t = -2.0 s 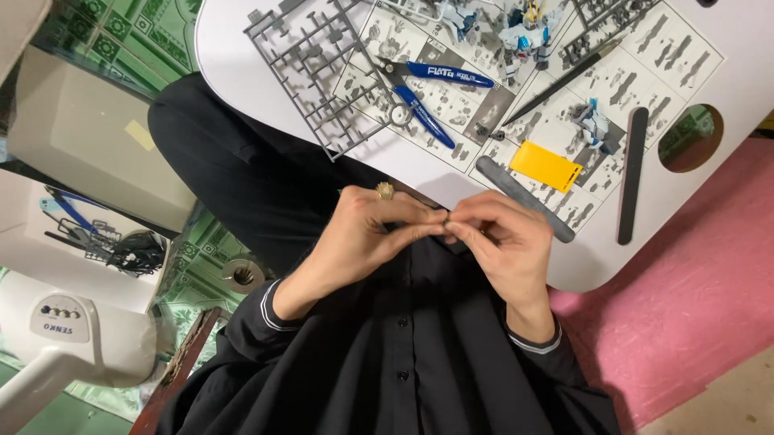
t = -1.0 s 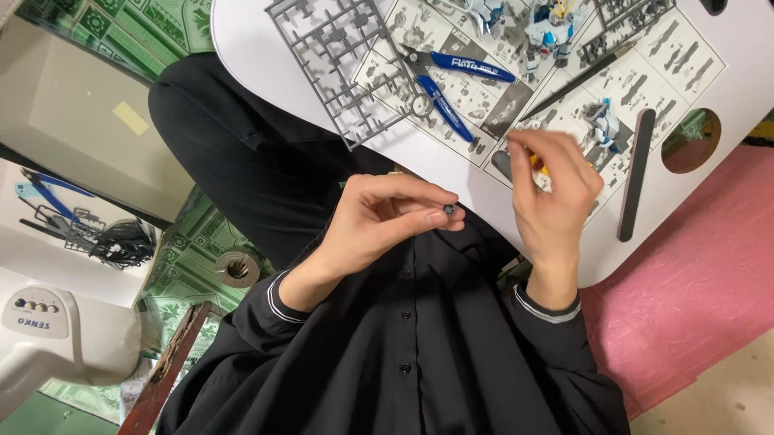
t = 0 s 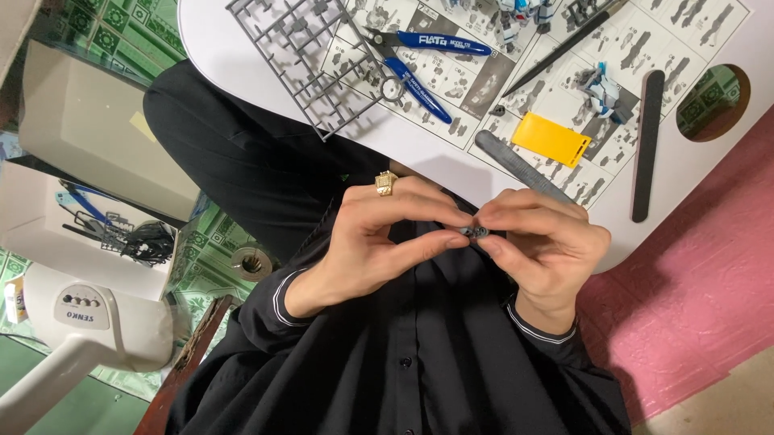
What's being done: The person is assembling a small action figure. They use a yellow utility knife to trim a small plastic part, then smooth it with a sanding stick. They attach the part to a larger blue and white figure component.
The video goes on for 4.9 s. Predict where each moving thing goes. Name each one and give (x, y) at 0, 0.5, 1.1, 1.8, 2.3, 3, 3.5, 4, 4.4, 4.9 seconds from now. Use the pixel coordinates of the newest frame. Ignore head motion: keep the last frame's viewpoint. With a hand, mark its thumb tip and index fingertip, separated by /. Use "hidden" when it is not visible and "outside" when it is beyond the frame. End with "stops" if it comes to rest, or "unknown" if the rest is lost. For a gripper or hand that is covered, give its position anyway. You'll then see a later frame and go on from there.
small grey plastic joint part: (466, 231) (467, 235) (470, 233) (490, 220) (487, 224) (492, 229) (467, 203) (481, 207) (481, 208) (495, 205)
small dark grey plastic connector: (480, 231) (479, 234) (486, 231) (495, 216) (495, 223) (499, 231) (471, 202) (490, 206) (485, 208) (499, 203)
left hand: (465, 238)/(469, 220) (466, 243)/(471, 225) (469, 242)/(473, 225) (484, 233)/(492, 224) (463, 210)/(485, 209) (484, 226)/(494, 216) (469, 209)/(480, 190) (476, 213)/(478, 182) (475, 216)/(479, 203) (483, 212)/(501, 202)
right hand: (479, 234)/(488, 221) (478, 239)/(489, 226) (485, 229)/(493, 219) (489, 216)/(498, 207) (490, 215)/(496, 215) (506, 227)/(508, 222) (476, 203)/(476, 197) (498, 203)/(498, 195) (484, 208)/(486, 200) (499, 201)/(503, 194)

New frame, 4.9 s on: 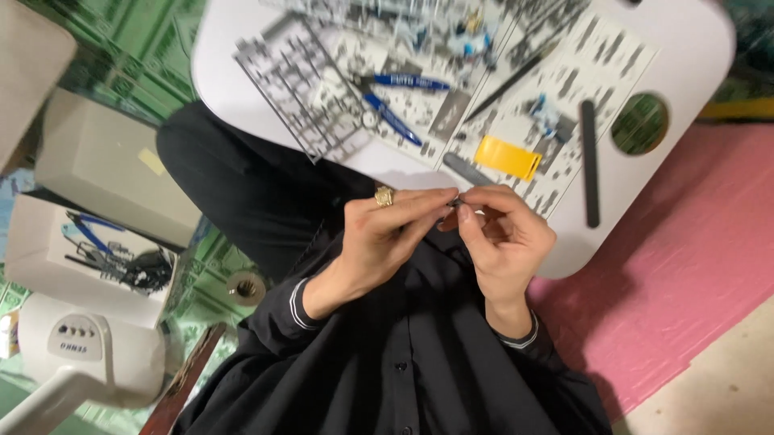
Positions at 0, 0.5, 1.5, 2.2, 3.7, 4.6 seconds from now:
small grey plastic joint part: (455, 203) (468, 199) (464, 218) (459, 217) hidden (470, 243)
small dark grey plastic connector: (460, 203) (472, 198) (468, 218) (463, 217) hidden hidden
left hand: (445, 209)/(457, 198) (461, 209)/(470, 196) (450, 219)/(461, 214) (452, 221)/(462, 210) (429, 251)/(454, 214) (474, 252)/(476, 236)
right hand: (457, 200)/(461, 194) (474, 199)/(476, 194) (460, 218)/(466, 212) (457, 220)/(467, 208) (460, 205)/(472, 205) (478, 228)/(481, 237)

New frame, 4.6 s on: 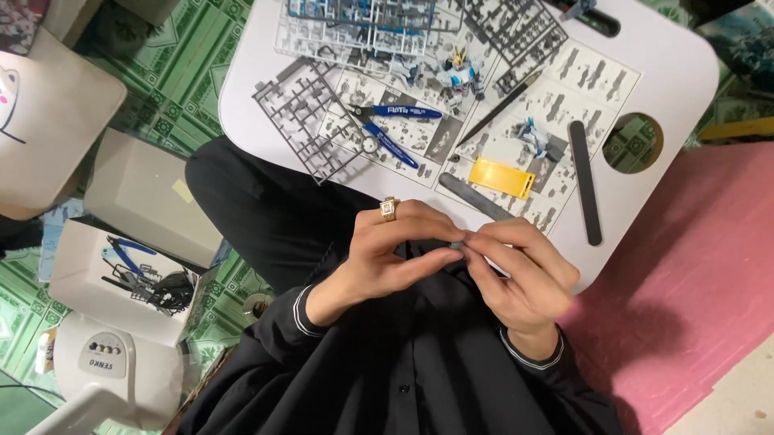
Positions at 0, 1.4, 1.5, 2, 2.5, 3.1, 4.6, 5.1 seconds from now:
small grey plastic joint part: (457, 245) (442, 231) (441, 230) (434, 245) (431, 219) hidden hidden hidden
black sanding stick: (585, 182) (585, 182) (576, 171) (576, 173) (567, 191) (490, 236) (584, 178) (581, 195)
left hand: (460, 253)/(461, 238) (439, 237)/(447, 222) (439, 236)/(447, 224) (433, 248)/(445, 239) (428, 223)/(435, 213) (421, 231)/(425, 219) (388, 252)/(390, 239) (397, 283)/(396, 269)
right hand: (465, 232)/(467, 241) (565, 180)/(581, 166) (568, 182)/(589, 162) (575, 183)/(587, 165) (576, 190)/(570, 177) (492, 233)/(476, 233) (582, 192)/(597, 172) (429, 257)/(423, 235)

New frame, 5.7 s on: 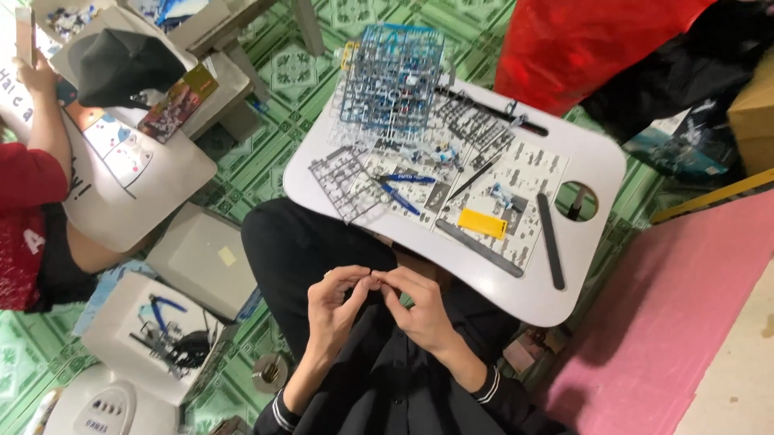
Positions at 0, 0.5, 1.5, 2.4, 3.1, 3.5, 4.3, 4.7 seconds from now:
flat yellow plastic tool: (483, 224) (483, 224) (483, 224) (475, 219) (438, 222) stops
blue and white figure limb: (503, 197) (503, 197) (503, 197) (503, 197) (503, 197) (522, 186) stops
tiny dark grey plastic cap: hidden hidden (444, 201) hidden hidden hidden (548, 187) (549, 187)
left hand: (369, 281)/(371, 273) (369, 280)/(369, 274) (380, 246)/(379, 238) (466, 271)/(489, 272) (446, 304)/(466, 322) (448, 236)/(455, 232) (438, 224)/(439, 216) (426, 215)/(427, 207)
right hand: (382, 287)/(371, 276) (379, 290)/(370, 279) (445, 208)/(447, 198) (479, 224)/(480, 217) (477, 219)/(473, 215) (531, 196)/(530, 193) (542, 193)/(550, 184) (555, 188)/(547, 181)

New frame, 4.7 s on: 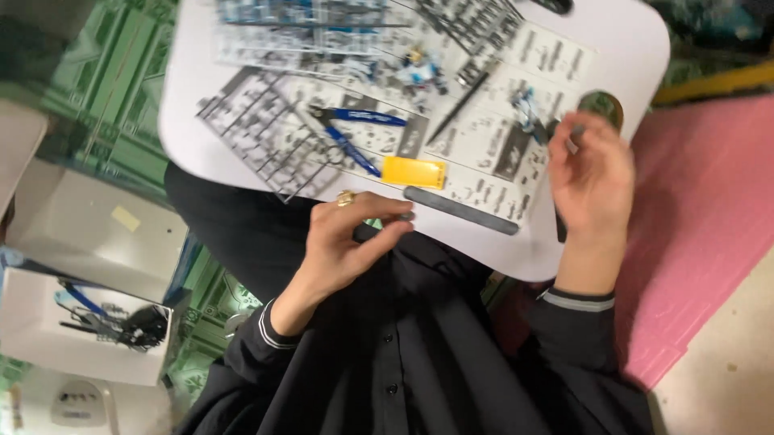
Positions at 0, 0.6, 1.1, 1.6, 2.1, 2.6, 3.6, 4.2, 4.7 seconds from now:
small grey plastic joint part: (408, 216) (399, 223) hidden hidden hidden hidden (357, 202) (383, 204) (400, 200)
blue and white figure limb: (526, 111) (526, 111) (526, 111) (526, 111) (526, 111) (526, 111) (526, 111) (488, 182) (483, 193)
tiny dark grey plastic cap: (576, 130) hidden hidden hidden hidden hidden (484, 171) stops
left hand: (408, 224)/(408, 210) (395, 230)/(398, 216) (413, 190)/(416, 179) (457, 160)/(461, 144) (475, 124)/(478, 126) (471, 140)/(472, 126) (358, 207)/(349, 191) (394, 212)/(389, 192) (406, 207)/(407, 189)
right hand: (584, 131)/(572, 116) (412, 225)/(404, 215) (472, 172)/(476, 161) (489, 159)/(487, 152) (486, 154)/(482, 154) (480, 165)/(481, 162) (537, 107)/(548, 91) (473, 184)/(471, 161) (457, 198)/(468, 178)

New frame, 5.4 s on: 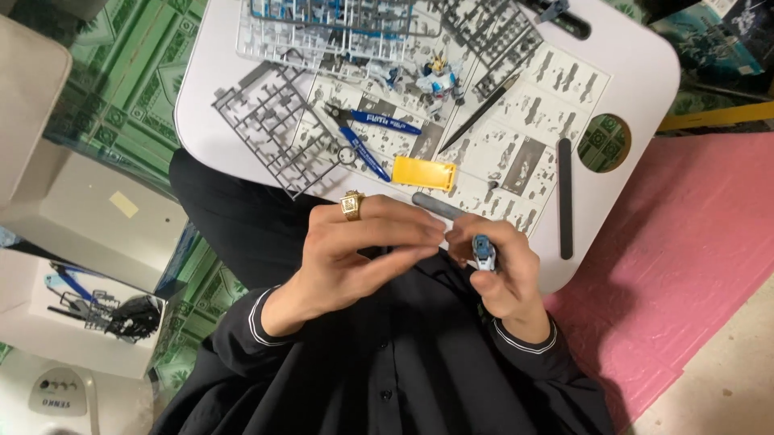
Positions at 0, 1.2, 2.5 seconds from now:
small grey plastic joint part: (443, 243) (454, 230) (462, 219)
blue and white figure limb: (484, 253) (465, 256) (478, 240)
left hand: (438, 248)/(442, 242) (457, 241)/(456, 220) (463, 227)/(464, 213)
right hand: (473, 274)/(452, 232) (455, 254)/(469, 240) (469, 239)/(473, 220)

